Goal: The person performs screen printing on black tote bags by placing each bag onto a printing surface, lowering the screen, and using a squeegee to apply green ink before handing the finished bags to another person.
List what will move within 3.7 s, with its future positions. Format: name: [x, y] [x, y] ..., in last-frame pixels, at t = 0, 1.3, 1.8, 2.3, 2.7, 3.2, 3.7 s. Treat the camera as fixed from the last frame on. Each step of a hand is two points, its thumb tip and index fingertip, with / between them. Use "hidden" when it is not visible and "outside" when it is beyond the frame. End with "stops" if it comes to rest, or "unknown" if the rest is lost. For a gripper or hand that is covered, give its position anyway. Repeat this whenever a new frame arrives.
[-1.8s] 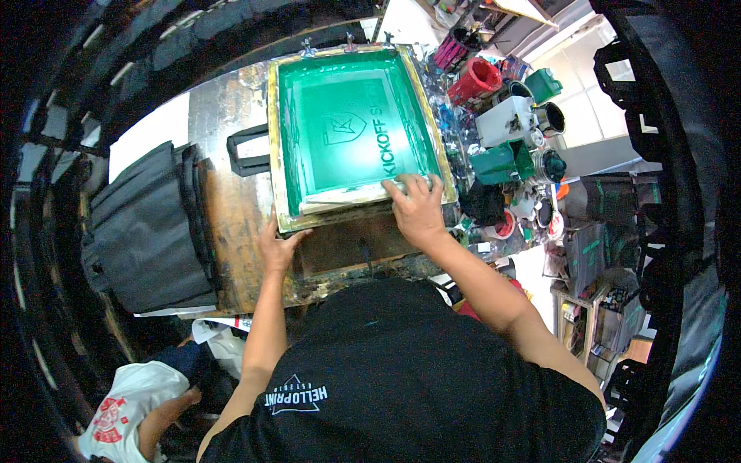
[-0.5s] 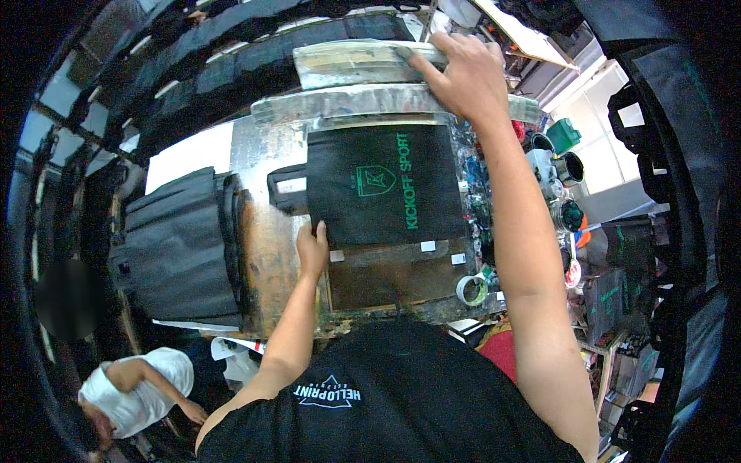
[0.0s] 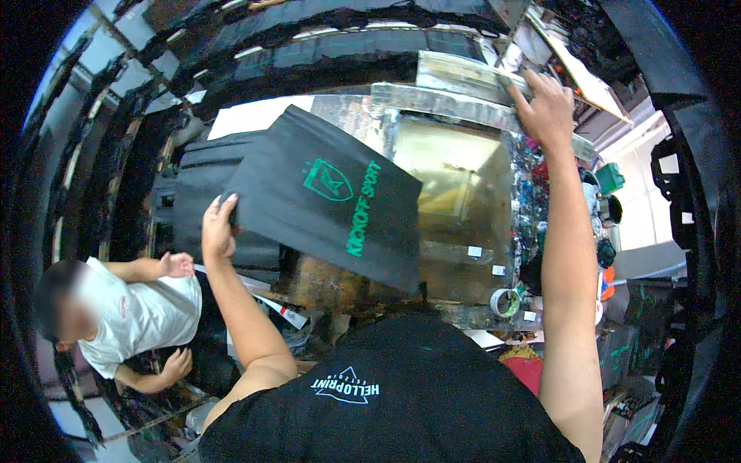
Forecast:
black tote bag: [330, 199] [204, 350] hidden hidden hidden hidden hidden
black tote bag: [208, 185] [231, 201] [229, 198] [228, 196] [247, 180] [400, 191] [414, 188]
left hand: [231, 196]/[231, 192] [285, 215]/[270, 214] [282, 212]/[262, 211] [271, 205]/[262, 209] [306, 170]/[298, 176] [477, 198]/[465, 197] [429, 242]/[430, 220]
right hand: [507, 86]/[524, 76] [507, 88]/[524, 80] [502, 89]/[521, 88] [502, 92]/[521, 90] [503, 83]/[522, 81] [499, 82]/[519, 75] [504, 68]/[531, 85]

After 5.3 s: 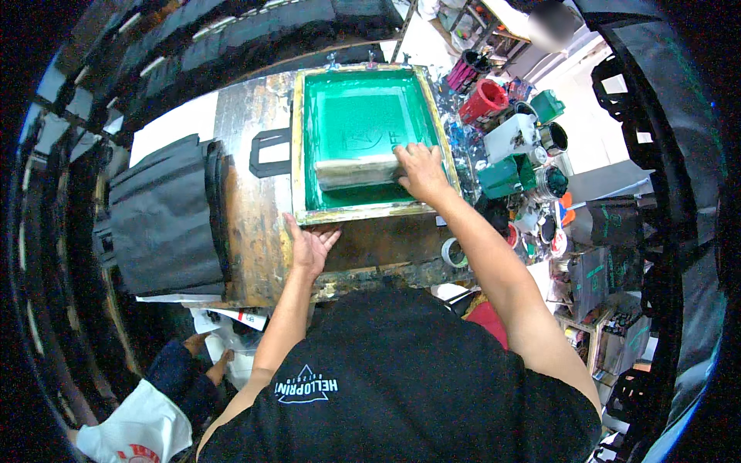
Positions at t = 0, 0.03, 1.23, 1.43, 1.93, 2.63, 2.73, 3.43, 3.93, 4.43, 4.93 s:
wooden squeegee: [370, 170] [372, 168] [354, 110] [355, 91] [356, 78] [352, 74] [350, 76] [361, 140] [370, 204] stops
left hand: [283, 213]/[313, 208] [283, 213]/[313, 208] [285, 220]/[313, 223] [284, 221]/[311, 231] [293, 215]/[317, 253] [346, 78]/[322, 73] [345, 80]/[321, 76] [354, 148]/[331, 141] [363, 213]/[341, 205] [334, 235]/[303, 206] [321, 237]/[294, 214]
right hand: [405, 177]/[399, 151] [404, 175]/[399, 149] [380, 119]/[376, 102] [381, 99]/[376, 83] [382, 81]/[376, 62] [372, 73]/[367, 65] [373, 75]/[367, 67] [386, 140]/[379, 130] [396, 204]/[391, 195] [400, 218]/[388, 202] [400, 212]/[389, 195]

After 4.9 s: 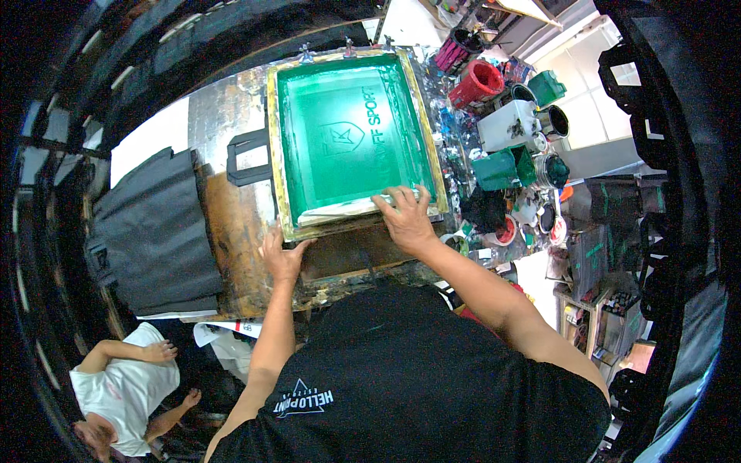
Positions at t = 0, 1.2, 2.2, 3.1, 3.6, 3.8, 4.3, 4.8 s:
green screen printing frame: [354, 139] [353, 58] [350, 50] [358, 61] [359, 61] [360, 63] [356, 71] [357, 64]
wooden squeegee: [359, 210] [322, 10] [337, 13] [334, 16] [335, 21] [335, 25] stops
black tote bag: [249, 157] [352, 140] [178, 271] hidden hidden hidden hidden hidden
left hand: [308, 241]/[278, 220] [296, 209]/[273, 201] [130, 322]/[129, 324] [208, 234]/[188, 236] [187, 220]/[174, 226] [186, 221]/[172, 228] [175, 223]/[171, 227] [170, 220]/[167, 228]
right hand: [388, 213]/[374, 196] outside [371, 8]/outside [380, 9]/outside [374, 17]/outside [368, 19]/[392, 1] [363, 22]/[390, 5] [372, 16]/outside

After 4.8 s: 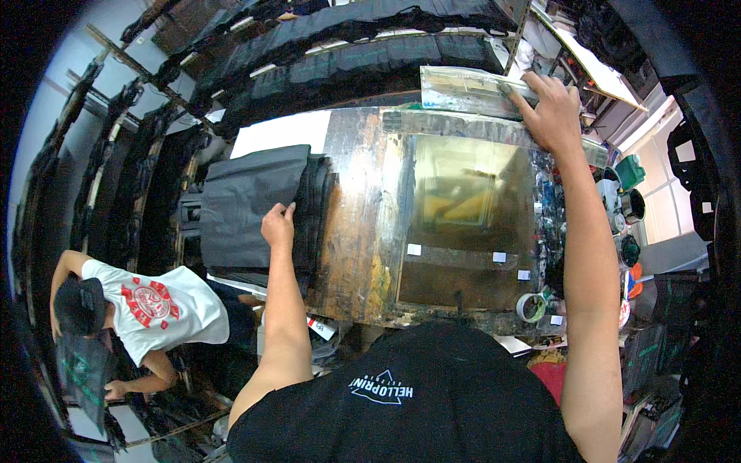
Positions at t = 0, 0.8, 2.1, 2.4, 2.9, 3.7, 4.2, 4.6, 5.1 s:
green screen printing frame: [486, 127] [487, 124] [487, 124] [487, 124] [474, 173] [466, 189] [470, 189] [467, 195] [463, 203]
wooden squeegee: [484, 94] [479, 86] [482, 86] [480, 86] [475, 201] [468, 212] [462, 235] [463, 167] [461, 128]
black tote bag: [252, 208] [325, 191] [466, 200] [464, 195] [378, 182] stops
left hand: [289, 206]/[283, 212] [390, 176]/[387, 170] [490, 246]/[482, 217] [489, 261]/[478, 227] [362, 216]/[410, 224] [377, 242]/[410, 245] [383, 242]/[406, 246] [380, 244]/[407, 250] [386, 247]/[408, 268]
right hand: [511, 92]/[527, 80] [501, 82]/[519, 71] [499, 75]/[527, 82] [507, 87]/[525, 75] [502, 216]/[507, 185] [496, 226]/[494, 198] [491, 244]/[485, 221] [489, 171]/[482, 158] [483, 134]/[475, 114]

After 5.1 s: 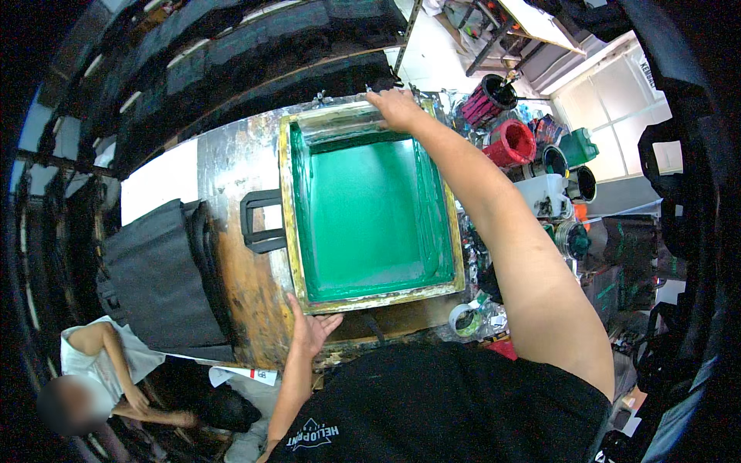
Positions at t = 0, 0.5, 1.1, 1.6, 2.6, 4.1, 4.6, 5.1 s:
green screen printing frame: [370, 206] [369, 207] [369, 207] [369, 207] [369, 207] [368, 140] [365, 134] [368, 141]
wooden squeegee: [351, 120] [346, 127] [353, 136] [366, 210] [373, 277] [344, 120] [348, 114] [348, 137]
black tote bag: [263, 221] [263, 221] [263, 221] [263, 221] [263, 221] [372, 208] [267, 269] [195, 295]
left hand: [291, 295]/[324, 300] [338, 194]/[317, 170] [338, 150]/[314, 142] [349, 224]/[325, 216] [325, 303]/[296, 282] [308, 264]/[288, 253] [167, 302]/[164, 288] [151, 358]/[154, 363]
right hand: [381, 121]/[367, 98] [381, 125]/[368, 113] [388, 140]/[383, 129] [403, 211]/[398, 199] [404, 279]/[400, 261] [366, 96]/[432, 87] [388, 112]/[431, 77] [387, 145]/[431, 120]

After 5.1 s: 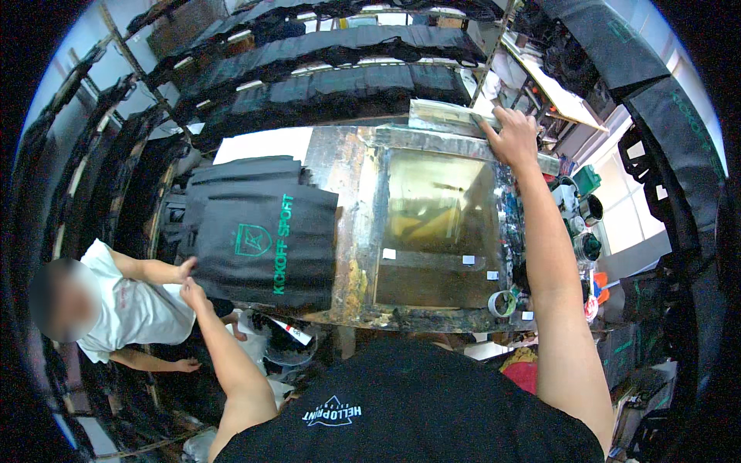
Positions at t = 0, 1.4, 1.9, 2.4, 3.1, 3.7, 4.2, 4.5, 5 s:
wooden squeegee: [460, 119] [455, 116] [462, 107] [464, 109] [462, 108] [462, 114] [457, 106] [464, 109] [464, 102]
black tote bag: [264, 243] [144, 424] [144, 424] [144, 424] [144, 424] hidden hidden hidden hidden
black tote bag: [237, 168] [237, 168] [237, 218] [239, 219] [238, 219] [232, 218] [281, 209] [379, 215] [427, 201]
left hand: [187, 277]/[185, 286] [350, 257]/[336, 255] [289, 234]/[275, 242] [284, 223]/[271, 230] [267, 218]/[265, 220] [257, 209]/[251, 213] [361, 196]/[352, 196] [446, 213]/[439, 210] [482, 232]/[485, 215]
right hand: [478, 122]/[496, 121] [477, 119]/[493, 113] [478, 108]/[496, 110] [475, 107]/[495, 110] [478, 111]/[497, 113] [474, 113]/[492, 113] [473, 105]/[491, 105] [475, 106]/[493, 105] [478, 95]/[499, 107]

